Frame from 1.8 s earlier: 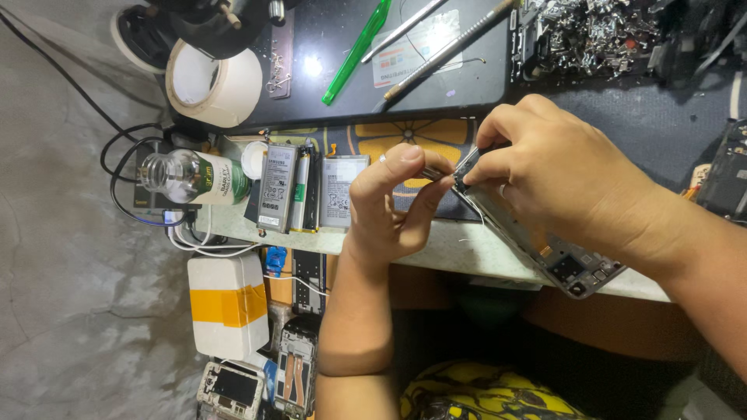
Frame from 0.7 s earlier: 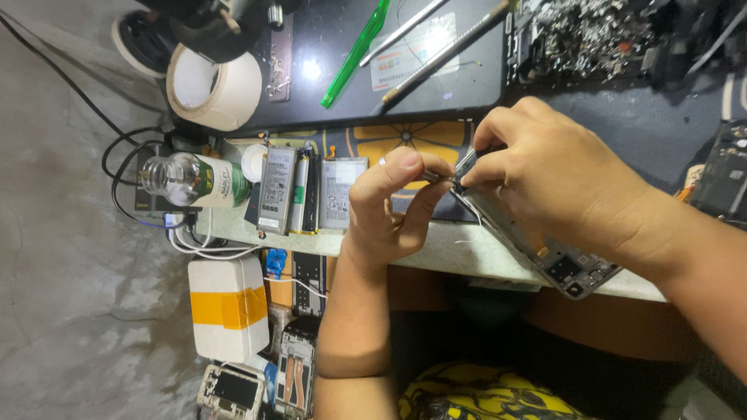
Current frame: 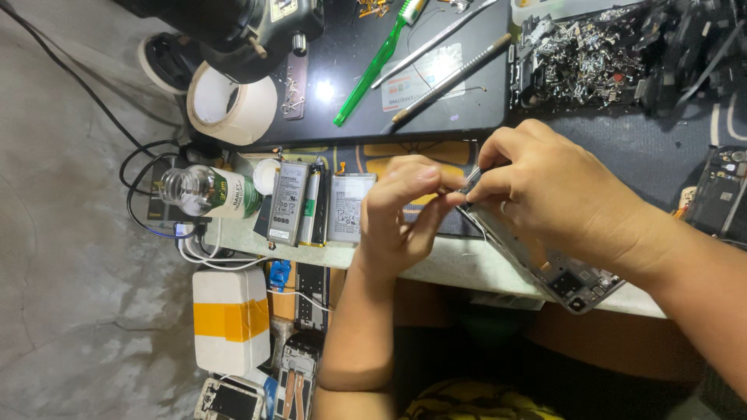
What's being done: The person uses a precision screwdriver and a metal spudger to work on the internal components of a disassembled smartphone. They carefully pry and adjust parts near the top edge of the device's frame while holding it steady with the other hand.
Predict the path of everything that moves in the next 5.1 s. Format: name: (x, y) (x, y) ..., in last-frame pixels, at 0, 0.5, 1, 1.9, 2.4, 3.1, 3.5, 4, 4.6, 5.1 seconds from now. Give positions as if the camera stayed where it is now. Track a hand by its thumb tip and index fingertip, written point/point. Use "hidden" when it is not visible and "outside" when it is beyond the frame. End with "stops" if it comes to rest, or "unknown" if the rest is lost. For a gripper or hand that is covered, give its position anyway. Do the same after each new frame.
red-capped precision screwdriver: (441, 189) (439, 186) (433, 186) (435, 182) (415, 176) (424, 176) (421, 177) (420, 177) (419, 175) (404, 172)
left hand: (460, 195)/(428, 176) (449, 189)/(427, 164) (460, 192)/(418, 161) (458, 191)/(419, 159) (442, 182)/(389, 156) (446, 179)/(405, 153) (445, 177)/(403, 153) (445, 179)/(404, 153) (444, 177)/(399, 147) (429, 184)/(373, 146)
right hand: (493, 212)/(474, 201) (496, 210)/(467, 197) (487, 202)/(480, 183) (490, 205)/(476, 181) (483, 207)/(476, 184) (482, 207)/(473, 186) stops

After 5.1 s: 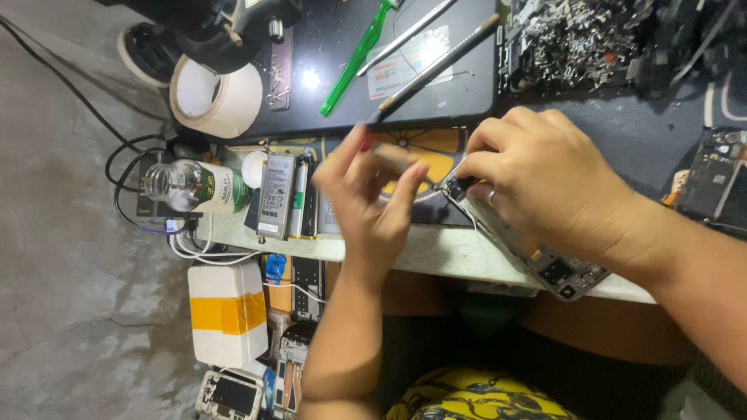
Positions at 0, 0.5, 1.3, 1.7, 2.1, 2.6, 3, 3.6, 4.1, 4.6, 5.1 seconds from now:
red-capped precision screwdriver: (394, 161) (383, 183) (379, 190) (378, 191) (382, 188) (399, 184) (394, 181) (396, 181) (390, 179) stops
opened smartphone frame with orange flex cable: (525, 230) (527, 232) (526, 234) (528, 242) stops
left hand: (421, 172)/(361, 134) (390, 182)/(339, 168) (383, 188)/(333, 179) (382, 190)/(327, 182) (388, 185)/(333, 180) (409, 180)/(353, 170) (403, 179)/(348, 169) (403, 180)/(352, 166) (399, 176)/(348, 165) stops
right hand: (477, 199)/(464, 178) (475, 197)/(463, 176) (472, 199)/(464, 176) (451, 198)/(457, 190) (444, 195)/(461, 182) (458, 194)/(460, 189) (473, 198)/(453, 186) (466, 206)/(458, 195) (591, 63)/(585, 42) (455, 197)/(445, 179) (468, 194)/(447, 171)

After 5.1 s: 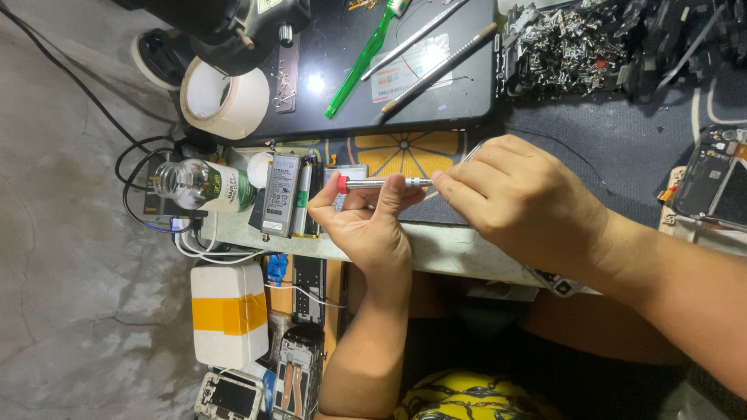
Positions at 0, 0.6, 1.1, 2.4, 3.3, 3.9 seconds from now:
red-capped precision screwdriver: (388, 182) (387, 182) (386, 181) (405, 187) (427, 197) (429, 199)
opened smartphone frame with orange flex cable: (556, 281) (556, 281) (556, 281) (530, 230) stops
left hand: (395, 179)/(342, 171) (394, 179)/(341, 170) (397, 180)/(343, 171) (407, 193)/(402, 196) (426, 211)/(417, 228) (429, 206)/(421, 205)
right hand: (463, 194)/(443, 172) (476, 182)/(457, 169) (574, 75)/(544, 55) (493, 175)/(485, 152) (463, 172)/(461, 161) (476, 175)/(468, 165)

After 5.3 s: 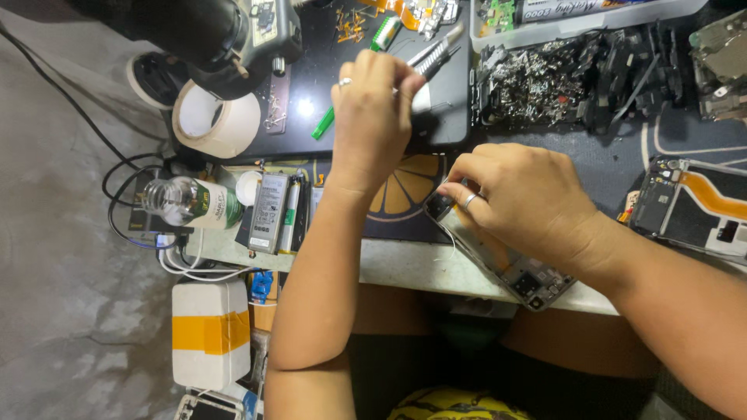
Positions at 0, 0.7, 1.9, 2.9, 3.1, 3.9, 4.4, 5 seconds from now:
red-capped precision screwdriver: (427, 61) (394, 113) stops
metal spudger with blade tip: hidden (362, 221) (378, 289) (428, 306) (411, 308) (425, 309) (416, 305) (419, 306)
opened smartphone frame with orange flex cable: (504, 245) (497, 246) (491, 251) (492, 254) (491, 255) (490, 258) stops
left hand: (417, 78)/(407, 79) (388, 217)/(372, 195) (416, 251)/(402, 245) (429, 265)/(428, 256) stops
right hand: (446, 190)/(461, 187) (466, 198)/(463, 176) (460, 208)/(462, 183) (464, 209)/(462, 187) (462, 209)/(460, 187) (463, 210)/(452, 188) (443, 226)/(436, 202) (444, 224)/(436, 202)

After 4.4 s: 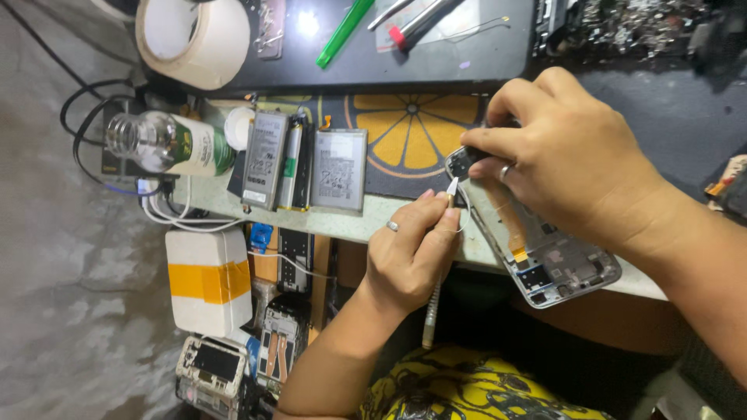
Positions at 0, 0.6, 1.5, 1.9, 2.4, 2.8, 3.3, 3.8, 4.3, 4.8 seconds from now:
metal spudger with blade tip: (440, 268) (443, 270) (398, 235) (399, 233) (449, 266) (461, 268) (460, 268) (452, 267) (418, 242) (380, 238)
left hand: (452, 217)/(454, 206) (454, 220)/(453, 210) (454, 192)/(442, 187) (456, 192)/(440, 190) (465, 204)/(461, 201) (469, 221)/(468, 209) (472, 224)/(470, 214) (469, 219)/(467, 214) (456, 189)/(452, 183) (422, 200)/(414, 192)
right hand: (478, 176)/(473, 145) (479, 172)/(472, 144) (488, 170)/(471, 143) (488, 169)/(472, 143) (488, 170)/(470, 143) (486, 173)/(470, 144) (489, 170)/(471, 146) (488, 170)/(467, 148) (494, 173)/(473, 148) (511, 165)/(487, 136)

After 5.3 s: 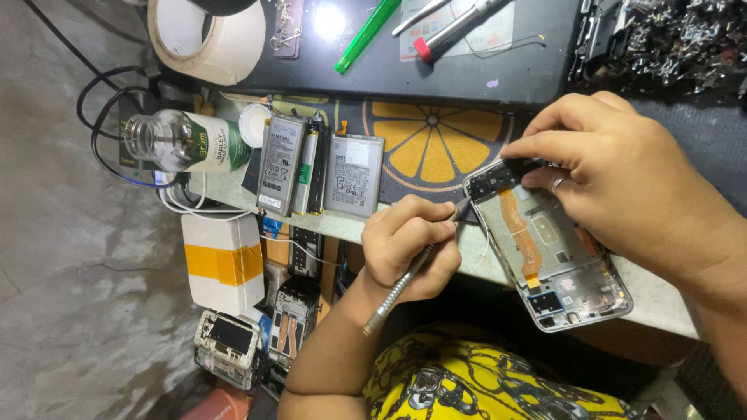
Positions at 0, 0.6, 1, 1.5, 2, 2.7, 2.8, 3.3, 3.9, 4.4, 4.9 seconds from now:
metal spudger with blade tip: (412, 268) (418, 270) (428, 272) (409, 263) (414, 266) (434, 269) (426, 267) (434, 273) (453, 272) (458, 274) (447, 276)
left hand: (453, 234)/(446, 225) (448, 247)/(451, 233) (456, 231)/(458, 223) (445, 228)/(446, 226) (449, 227)/(447, 221) (457, 220)/(453, 215) (460, 216)/(449, 213) (463, 224)/(454, 220) (472, 215)/(465, 211) (470, 223)/(463, 216) (472, 230)/(463, 221)

